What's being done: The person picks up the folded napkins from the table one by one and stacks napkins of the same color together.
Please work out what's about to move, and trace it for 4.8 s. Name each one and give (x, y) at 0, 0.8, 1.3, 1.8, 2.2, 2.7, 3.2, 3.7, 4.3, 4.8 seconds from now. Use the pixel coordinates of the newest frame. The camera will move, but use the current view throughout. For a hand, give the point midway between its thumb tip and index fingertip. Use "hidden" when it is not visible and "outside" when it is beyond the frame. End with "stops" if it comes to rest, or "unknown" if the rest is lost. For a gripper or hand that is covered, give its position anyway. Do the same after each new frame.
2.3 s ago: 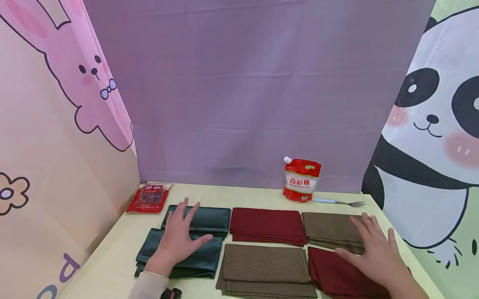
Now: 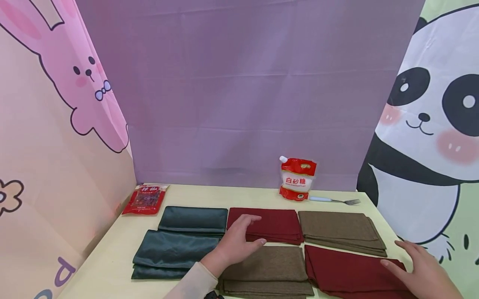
folded dark red napkin: (353, 272) (353, 272) (353, 272) (353, 272) (353, 272) (353, 272) (357, 275) (359, 275) stops
left hand: (272, 225) (293, 234) (303, 239) (309, 243) (312, 245) (316, 247) (317, 247) stops
right hand: (392, 247) (396, 257) (396, 261) (396, 264) (395, 266) (395, 264) (397, 264) (402, 261) (406, 258) (408, 259)

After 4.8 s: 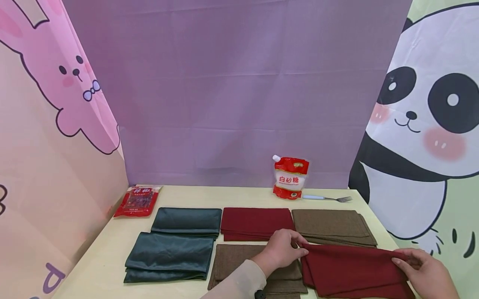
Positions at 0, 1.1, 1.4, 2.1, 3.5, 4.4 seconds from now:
folded dark red napkin: (355, 270) (355, 267) (354, 268) (356, 266) (355, 248) (337, 232)
left hand: (314, 245) (316, 238) (318, 240) (322, 247) (318, 232) (301, 218)
right hand: (398, 253) (393, 246) (389, 242) (396, 245) (392, 233) (375, 219)

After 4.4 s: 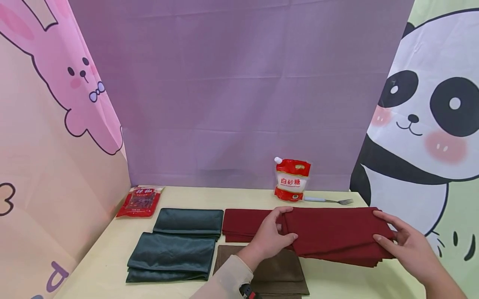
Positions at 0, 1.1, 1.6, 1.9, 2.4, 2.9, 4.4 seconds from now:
folded dark red napkin: (339, 234) (300, 213) (284, 206) (276, 204) (269, 200) (268, 201) (264, 210)
left hand: (303, 219) (269, 202) (256, 197) (251, 195) (244, 192) (244, 195) (241, 202)
right hand: (377, 221) (339, 200) (323, 193) (316, 190) (308, 188) (306, 189) (299, 197)

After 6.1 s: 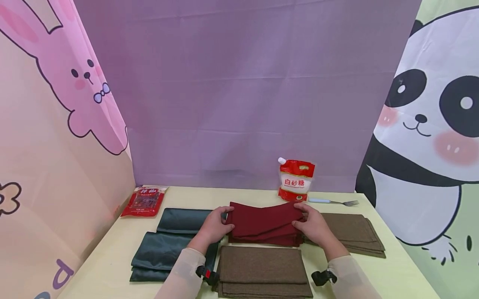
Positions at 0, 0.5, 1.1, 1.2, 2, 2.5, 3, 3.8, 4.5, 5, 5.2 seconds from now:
left hand: (244, 214) (243, 216) (242, 216) (242, 217) (241, 219) (239, 215) (237, 218) (235, 233) (238, 239) (238, 244) (238, 245)
right hand: (300, 211) (300, 214) (302, 216) (303, 216) (303, 218) (302, 218) (307, 222) (308, 234) (306, 242) (305, 249) (305, 251)

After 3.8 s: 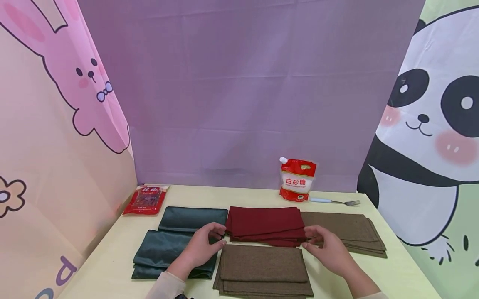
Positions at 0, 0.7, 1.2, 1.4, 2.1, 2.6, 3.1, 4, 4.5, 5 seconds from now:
left hand: (236, 232) (239, 238) (239, 243) (239, 244) (240, 248) (240, 250) (240, 250) (241, 240) stops
right hand: (309, 233) (307, 242) (306, 248) (306, 250) (305, 255) (306, 257) (307, 257) (307, 249) (306, 244) (302, 244)

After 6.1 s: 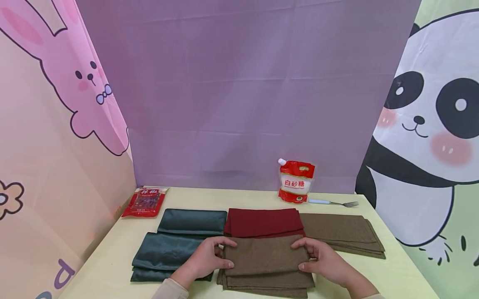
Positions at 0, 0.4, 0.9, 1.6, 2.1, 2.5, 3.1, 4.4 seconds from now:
folded brown napkin: (266, 265) (266, 263) (268, 260) (270, 253) (271, 248) (275, 243) (286, 237) (302, 219)
left hand: (244, 251) (245, 249) (245, 245) (245, 243) (247, 239) (251, 234) (260, 228) (272, 212)
right hand: (301, 252) (303, 250) (304, 245) (305, 238) (309, 235) (314, 232) (325, 227) (343, 208)

